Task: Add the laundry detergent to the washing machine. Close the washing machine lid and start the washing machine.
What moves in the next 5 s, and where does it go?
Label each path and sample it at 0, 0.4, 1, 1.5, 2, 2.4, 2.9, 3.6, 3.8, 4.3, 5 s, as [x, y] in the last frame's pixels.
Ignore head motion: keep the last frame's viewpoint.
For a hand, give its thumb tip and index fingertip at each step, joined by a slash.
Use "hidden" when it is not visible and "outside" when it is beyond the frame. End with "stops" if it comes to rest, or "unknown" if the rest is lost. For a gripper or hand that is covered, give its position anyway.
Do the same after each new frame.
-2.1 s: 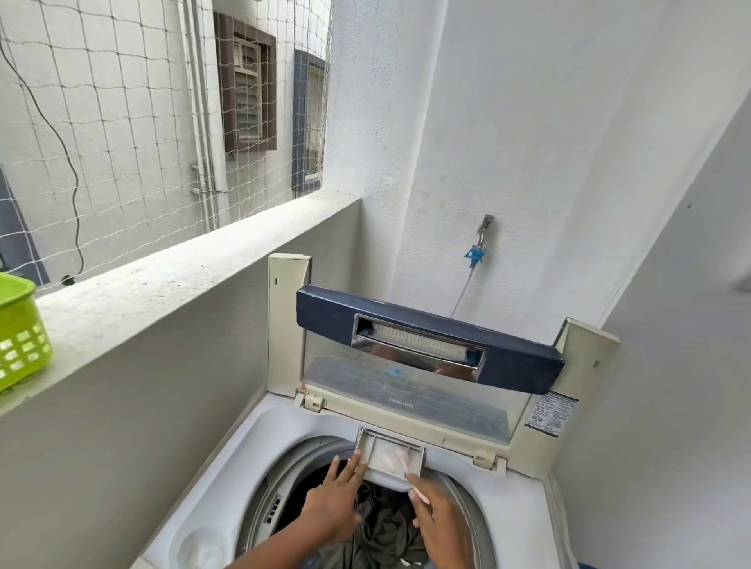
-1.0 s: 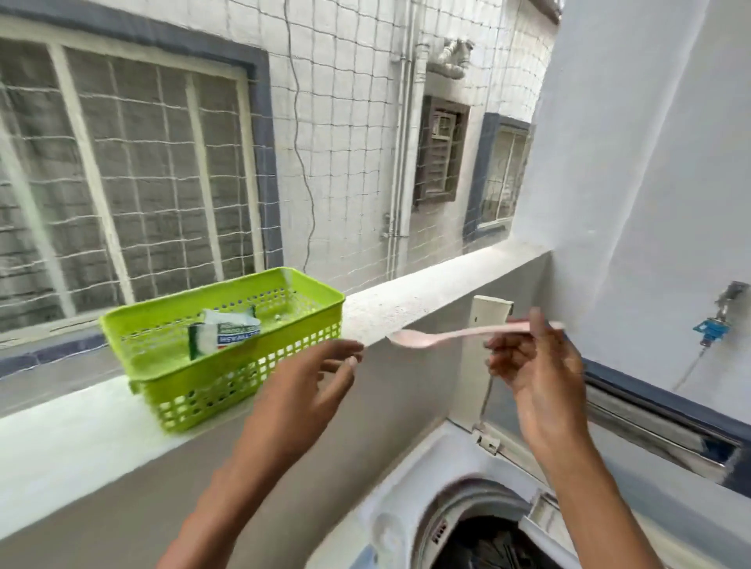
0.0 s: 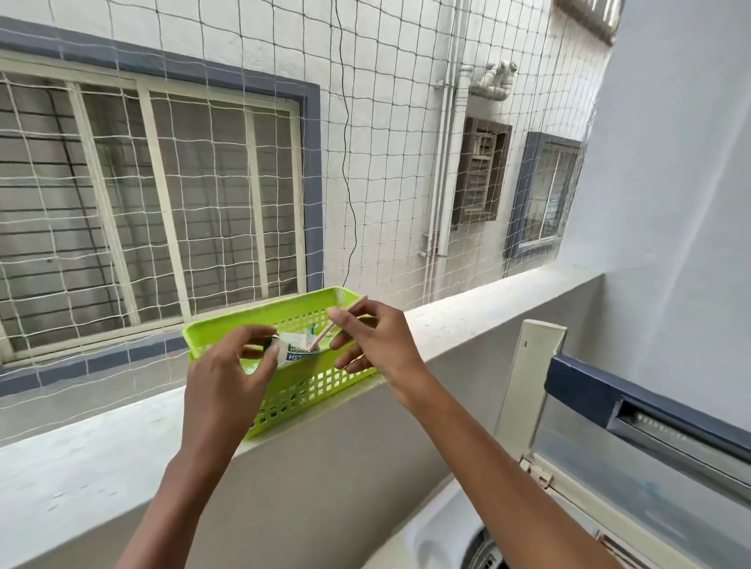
pink plastic spoon: [332, 324] [347, 307] hidden hidden hidden hidden hidden hidden hidden hidden hidden
white detergent drawer: [618, 551] [618, 551] [618, 551] outside outside outside [646, 566] outside stops
blue and cream washing machine lid: [651, 452] [651, 452] [651, 452] [651, 452] [651, 452] [651, 452] [651, 452] [651, 452] [651, 452] [739, 469] [720, 503]
left hand: [281, 345]/[279, 333] [369, 342]/[377, 326] [606, 543]/[630, 515] outside/[572, 542] outside/[574, 544] outside/[588, 529] [583, 553]/[585, 518] [572, 557]/[584, 525] [605, 521]/[612, 507] [695, 389]/[678, 392] [704, 526]/[671, 446]
right hand: [327, 308]/[338, 321] [425, 364]/[424, 356] outside outside outside outside outside outside outside outside outside

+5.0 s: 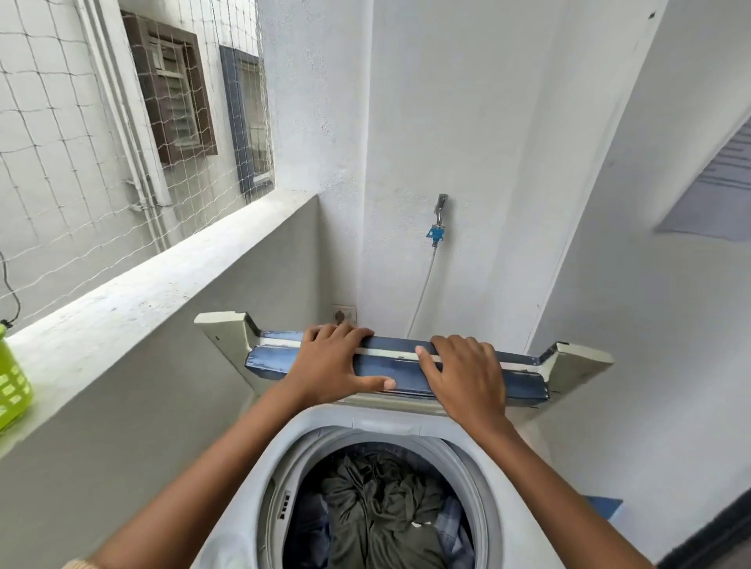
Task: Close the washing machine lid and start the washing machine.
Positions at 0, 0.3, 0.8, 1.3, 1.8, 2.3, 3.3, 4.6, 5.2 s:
blue and cream washing machine lid: [397, 370] [391, 406] [386, 449] [382, 469] stops
left hand: [396, 387]/[374, 330] [387, 464]/[369, 384] [385, 567]/[362, 485] outside/[358, 548] outside/[359, 551] outside/[313, 516] outside outside outside
right hand: [422, 348]/[437, 357] [434, 402]/[438, 389] [397, 530]/[421, 462] outside/[416, 547] outside/[411, 558] outside/[446, 539] outside outside outside

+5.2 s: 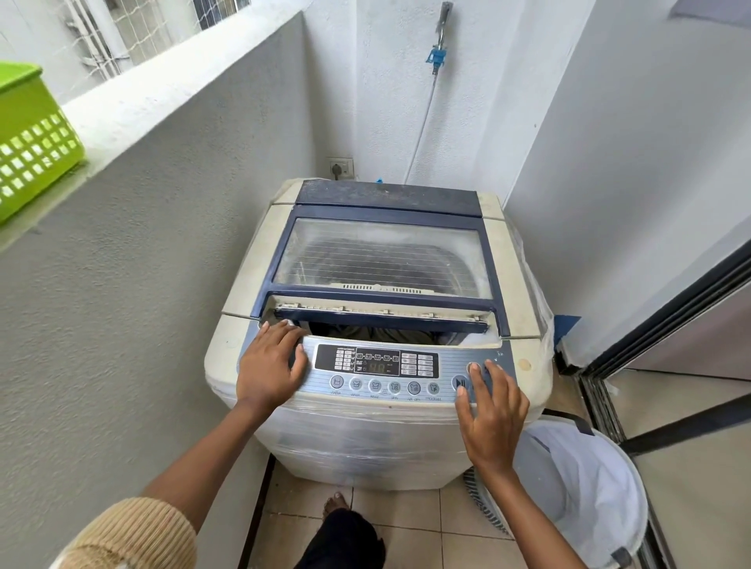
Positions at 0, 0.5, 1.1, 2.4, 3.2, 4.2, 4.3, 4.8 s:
left hand: [299, 346]/[300, 338] [299, 346]/[301, 337] [298, 347]/[300, 337] [350, 308]/[378, 334] [352, 313]/[375, 336] [347, 308]/[374, 332] stops
right hand: [465, 385]/[472, 370] [461, 387]/[472, 368] [448, 405]/[465, 372] [441, 305]/[403, 333] [461, 383]/[435, 344] [460, 385]/[436, 347] [458, 387]/[436, 348] [499, 365]/[484, 353]

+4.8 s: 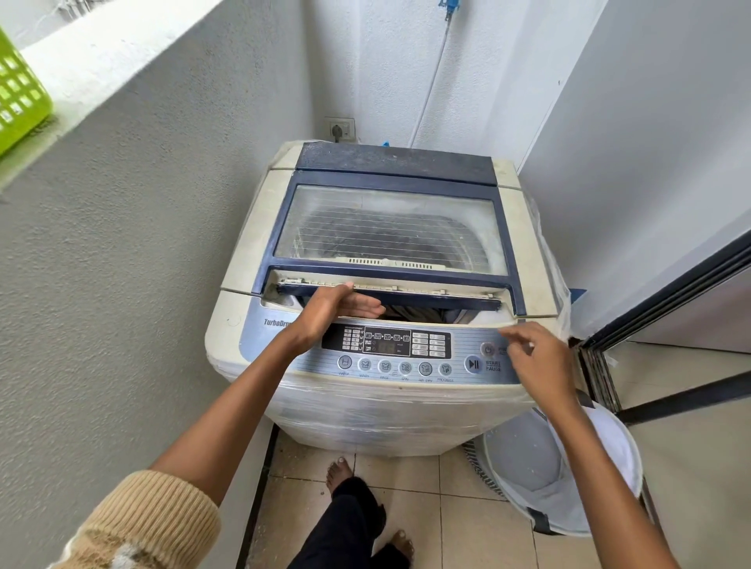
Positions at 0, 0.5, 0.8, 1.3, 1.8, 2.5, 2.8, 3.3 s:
right hand: [514, 346]/[499, 332] [509, 376]/[487, 351] [507, 383]/[488, 350] [505, 386]/[484, 361] [498, 397]/[473, 362] [431, 280]/[397, 304] stops

